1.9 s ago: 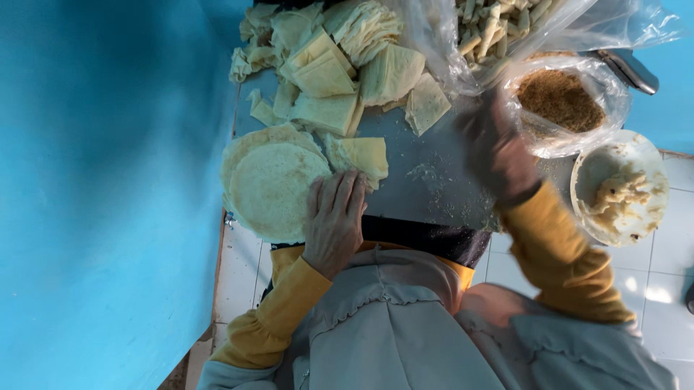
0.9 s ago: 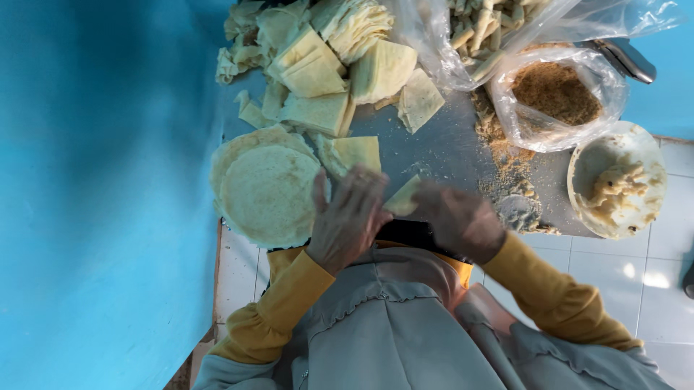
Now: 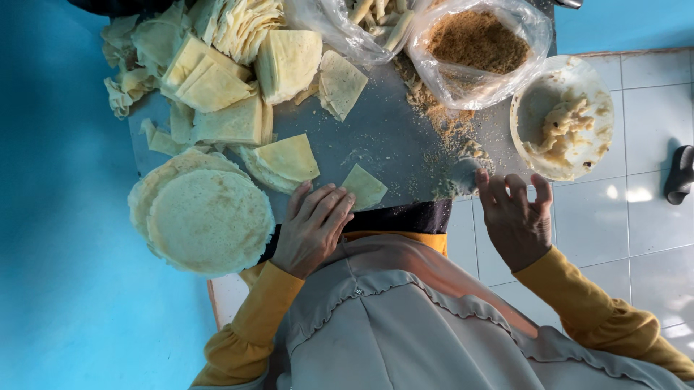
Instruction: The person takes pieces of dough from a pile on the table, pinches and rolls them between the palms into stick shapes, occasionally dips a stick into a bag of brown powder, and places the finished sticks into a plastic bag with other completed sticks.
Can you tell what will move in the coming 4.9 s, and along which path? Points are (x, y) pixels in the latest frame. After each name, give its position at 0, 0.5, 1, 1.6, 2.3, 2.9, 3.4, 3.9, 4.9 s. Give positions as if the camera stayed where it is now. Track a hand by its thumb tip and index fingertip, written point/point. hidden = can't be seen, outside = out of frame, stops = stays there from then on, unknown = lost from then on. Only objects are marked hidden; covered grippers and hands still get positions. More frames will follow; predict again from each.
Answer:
triangular dough wrapper piece: (363, 188) (374, 185) (376, 181) (373, 185) (369, 184) (369, 184) (368, 182) (374, 181) (366, 173)
left hand: (350, 214)/(351, 195) (359, 211)/(363, 192) (362, 209)/(364, 190) (364, 209)/(367, 191) (356, 210)/(358, 193) (355, 203)/(338, 190) (356, 201)/(345, 196) (369, 206)/(367, 194) (363, 205)/(365, 185)
right hand: (496, 193)/(481, 171) (403, 180)/(370, 166) (402, 171)/(383, 154) (406, 183)/(376, 162) (468, 51)/(458, 44) (444, 79)/(460, 62) (389, 210)/(388, 196) (397, 182)/(397, 164) (382, 182)/(378, 155)

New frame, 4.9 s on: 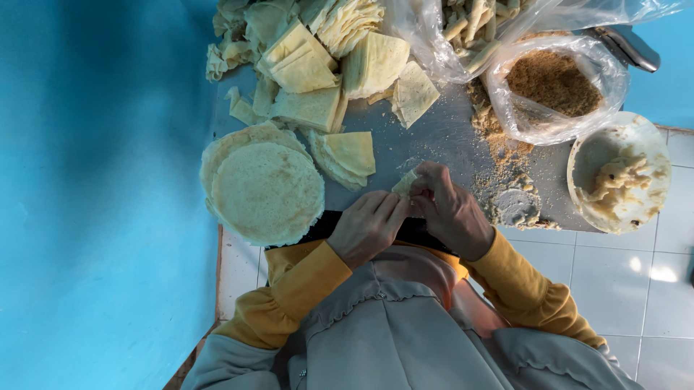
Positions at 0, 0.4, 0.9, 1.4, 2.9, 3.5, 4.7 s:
triangular dough wrapper piece: hidden hidden hidden (350, 154) (348, 146) (353, 142) (402, 200)
left hand: (395, 215)/(402, 196) (394, 197)/(397, 193) (390, 200)/(393, 192) (393, 214)/(395, 193) (354, 198)/(351, 161) (349, 197)/(351, 158) (401, 232)/(391, 207)
right hand: (418, 197)/(422, 170) (415, 197)/(421, 166) (418, 195)/(422, 177) (414, 213)/(420, 188) (367, 169)/(363, 130) (373, 152)/(379, 113) (638, 239)/(613, 199)

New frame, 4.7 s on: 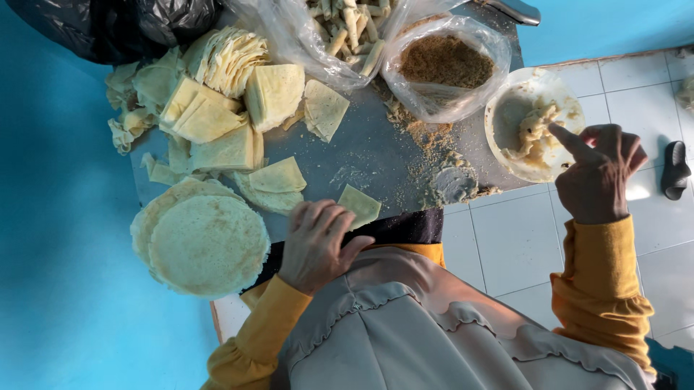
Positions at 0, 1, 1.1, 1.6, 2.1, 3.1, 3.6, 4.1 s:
white plate of paste: (535, 125) (520, 138) (515, 140) (465, 128) (450, 118) (436, 115) (440, 105) (428, 102)
lump of pale paste: hidden hidden hidden hidden hidden (414, 154) (415, 151) (435, 153)
left hand: (367, 237)/(349, 215) (474, 149)/(465, 138) (468, 155)/(461, 145) (425, 179)/(418, 162) (418, 177)/(400, 136) (398, 167)/(387, 122) (389, 152)/(419, 135) (379, 150)/(404, 127)
right hand: (588, 172)/(555, 143) (577, 138)/(538, 112) (561, 147)/(518, 123) (495, 183)/(446, 176) (509, 169)/(466, 148) (446, 189)/(419, 166) (446, 183)/(422, 153) (473, 184)/(450, 161)

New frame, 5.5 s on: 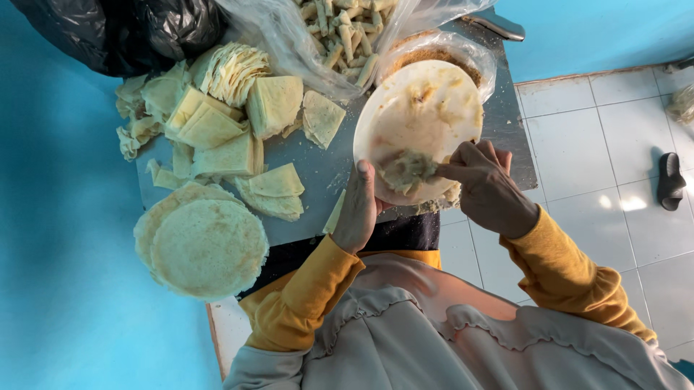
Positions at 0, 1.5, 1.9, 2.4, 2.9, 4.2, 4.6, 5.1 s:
white plate of paste: (419, 131) (516, 120) (522, 120) stops
triangular dough wrapper piece: (335, 214) (335, 214) (335, 214) (335, 214) (355, 215) (361, 211) stops
lump of pale paste: (410, 170) hidden (447, 187) stops
left hand: (359, 165)/(381, 151) (493, 127)/(470, 118) (387, 199)/(391, 182) (334, 235)/(339, 219) (345, 235)/(350, 225) stops
right hand: (470, 178)/(435, 173) (484, 218)/(454, 191) (495, 210)/(463, 176) (500, 218)/(462, 194) (390, 219)/(360, 197) (436, 155)/(408, 150) (442, 110)/(447, 73) (454, 91)/(460, 58)

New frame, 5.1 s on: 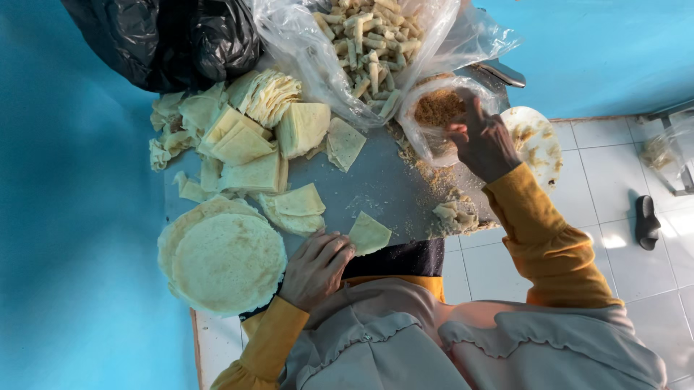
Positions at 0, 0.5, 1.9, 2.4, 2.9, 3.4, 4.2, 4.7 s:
triangular dough wrapper piece: (368, 234) (368, 234) (369, 230) (373, 230) (371, 226) (368, 226) (369, 222) (370, 218)
left hand: (346, 256)/(352, 247) (346, 254)/(350, 246) (355, 251)/(353, 245) (365, 261)/(369, 248) (369, 242)/(369, 238) (363, 249)/(365, 236) (360, 237)/(359, 233) (361, 242)/(359, 234)
right hand: (457, 126)/(466, 98) (458, 137)/(468, 119) (393, 253)/(391, 230) (393, 243)/(393, 230) (385, 241)/(381, 196) (386, 243)/(384, 215) (384, 228)/(376, 181) (385, 229)/(376, 196)

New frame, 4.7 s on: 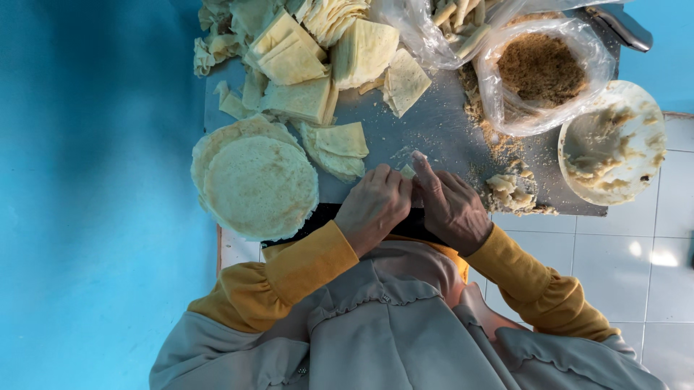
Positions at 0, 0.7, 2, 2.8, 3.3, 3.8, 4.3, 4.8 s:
triangular dough wrapper piece: (408, 175) (405, 162) hidden hidden hidden hidden hidden hidden
triangular dough wrapper piece: (342, 140) (342, 140) (413, 159) (411, 186) (406, 180) (407, 180) (406, 183) (412, 184)
left hand: (393, 198)/(392, 190) (370, 180)/(357, 144) (408, 159)/(402, 150) (394, 220)/(405, 202) (392, 194)/(383, 183) (393, 192)/(381, 186) (395, 194)/(384, 178) (398, 198)/(390, 184)
right hand: (421, 190)/(422, 152) (417, 174)/(422, 126) (424, 167)/(441, 116) (431, 198)/(412, 174) (473, 163)/(454, 152) (527, 90)/(527, 69) (419, 181)/(430, 154) (442, 197)/(437, 178)

